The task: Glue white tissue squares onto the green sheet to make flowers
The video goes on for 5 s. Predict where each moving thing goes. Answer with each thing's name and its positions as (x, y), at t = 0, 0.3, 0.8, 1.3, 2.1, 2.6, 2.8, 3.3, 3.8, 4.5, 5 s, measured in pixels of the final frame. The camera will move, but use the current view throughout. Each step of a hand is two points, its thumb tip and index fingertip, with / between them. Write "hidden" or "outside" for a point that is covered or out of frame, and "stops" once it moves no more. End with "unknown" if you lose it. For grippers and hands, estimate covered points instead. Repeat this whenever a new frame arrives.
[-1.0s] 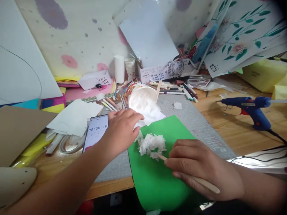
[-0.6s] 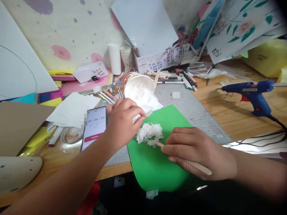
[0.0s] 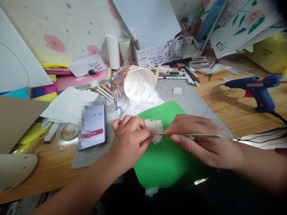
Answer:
pointed wooden craft stick: (189, 135) (178, 147) (200, 143) (189, 152) (187, 154) (187, 153) (187, 153) (189, 154) (202, 151) (179, 133) (179, 133)
white tissue square: hidden hidden hidden hidden (136, 120) (142, 116) (143, 116) (134, 117) hidden hidden (142, 124)
left hand: (148, 133)/(149, 140) (145, 134)/(150, 131) (148, 139)/(151, 144) (137, 109)/(141, 107) (137, 108)/(140, 108) (138, 115)/(136, 117) (141, 118)/(139, 120) (138, 115)/(140, 117) (148, 134)/(152, 138) (148, 131)/(150, 134) (148, 122)/(148, 126)
right hand: (175, 138)/(168, 140) (163, 146)/(159, 146) (182, 145)/(172, 143) (175, 152)/(165, 150) (173, 152)/(165, 149) (174, 151)/(164, 149) (174, 152)/(164, 150) (175, 154)/(166, 150) (184, 151)/(173, 149) (168, 135)/(165, 137) (168, 135)/(165, 139)

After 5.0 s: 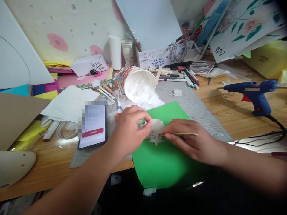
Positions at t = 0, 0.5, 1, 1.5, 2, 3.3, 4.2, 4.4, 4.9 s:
pointed wooden craft stick: (179, 134) (177, 136) (185, 138) (183, 135) (184, 135) (174, 122) (179, 145) stops
white tissue square: (142, 124) (140, 130) (149, 130) (156, 145) (155, 138) (156, 138) (153, 139) (153, 139) hidden
left hand: (148, 122)/(149, 126) (139, 125)/(140, 131) (147, 130)/(148, 135) (150, 145)/(151, 154) (148, 134)/(149, 138) (148, 142)/(152, 144) (145, 143)/(149, 147) (145, 143)/(150, 140) (144, 139)/(152, 137)
right hand: (168, 136)/(165, 139) (166, 138)/(159, 140) (173, 138)/(166, 138) (170, 137)/(163, 140) (171, 138)/(166, 140) (164, 124)/(165, 133) (165, 142)/(158, 141) (167, 141)/(160, 139) (167, 145)/(159, 145)

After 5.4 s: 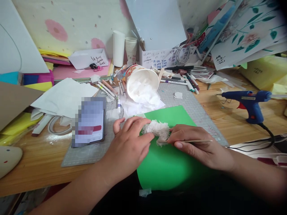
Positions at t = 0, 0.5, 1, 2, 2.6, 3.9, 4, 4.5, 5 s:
pointed wooden craft stick: (187, 142) (186, 140) (187, 141) (213, 143) (184, 151) (189, 149) (188, 149) (193, 149) (178, 131)
white tissue square: (141, 116) (141, 116) (141, 116) (141, 116) (141, 116) (144, 118) (144, 116) (152, 126) (163, 140)
left hand: (145, 139)/(152, 141) (144, 127)/(152, 129) (141, 106)/(143, 104) (148, 135)/(151, 140) (149, 136)/(152, 139) (138, 120)/(137, 123) (136, 119)/(137, 123) (155, 141)/(155, 148) (155, 142)/(156, 144)
right hand: (176, 145)/(168, 146) (176, 145)/(168, 146) (178, 144)/(169, 145) (194, 144)/(185, 148) (169, 148)/(166, 149) (176, 148)/(169, 150) (176, 149)/(169, 150) (182, 149)/(174, 150) (166, 132)/(168, 138)

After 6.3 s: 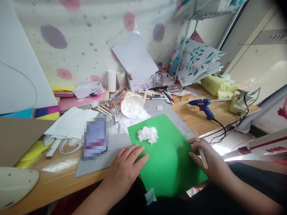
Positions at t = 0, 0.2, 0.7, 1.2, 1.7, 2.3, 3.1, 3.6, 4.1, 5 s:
pointed wooden craft stick: (201, 150) (198, 133) (183, 113) (193, 110) (162, 106) (178, 131) (172, 122) stops
green sheet with tissue flower: (168, 155) (174, 154) (182, 144) (182, 140) (169, 131) (157, 132) stops
blue hot glue gun: (202, 107) (202, 107) (202, 107) (202, 107) (202, 107) (202, 107) (202, 107) (202, 102) (182, 126) (173, 139)
left hand: (138, 164)/(148, 158) (150, 170)/(156, 166) (128, 155)/(136, 151) (139, 126)/(141, 120) (128, 114)/(132, 114) (131, 158)/(133, 160) (148, 131)/(152, 128) (149, 132)/(153, 130) (150, 129)/(152, 130) (150, 129)/(151, 130)
right hand: (192, 151)/(194, 151) (192, 136)/(193, 136) (176, 115)/(178, 115) (183, 112)/(186, 114) (158, 111)/(157, 110) (180, 145)/(173, 135) (204, 117)/(197, 116) (195, 108)/(202, 109) (182, 136)/(179, 133) (174, 146)/(176, 144)

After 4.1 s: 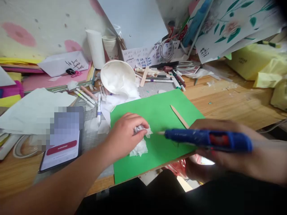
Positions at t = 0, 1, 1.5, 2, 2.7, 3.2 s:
blue hot glue gun: (209, 140) (182, 154) (180, 153) (185, 156) (186, 148) (187, 156)
right hand: (200, 150)/(195, 144) (181, 159)/(185, 157) (174, 159)/(183, 159) (182, 161)/(190, 162) (180, 156)/(190, 158) (182, 160)/(190, 161)

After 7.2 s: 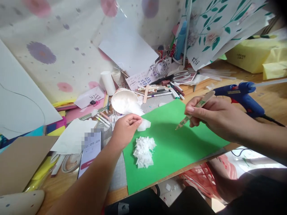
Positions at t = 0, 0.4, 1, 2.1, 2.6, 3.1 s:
pointed wooden craft stick: (195, 110) (173, 114) (174, 116) (178, 133) (171, 133) (177, 124)
white tissue square: (143, 125) (143, 126) (140, 130) (160, 147) (158, 147) (156, 146)
left hand: (141, 121)/(141, 122) (141, 126)/(140, 120) (133, 131)/(139, 127) (155, 146)/(155, 150) (155, 145)/(155, 148) (143, 128)/(145, 129)
right hand: (184, 109)/(189, 121) (164, 113)/(163, 121) (164, 118)/(163, 123) (165, 135)/(168, 144) (161, 138)/(164, 143) (170, 123)/(172, 128)

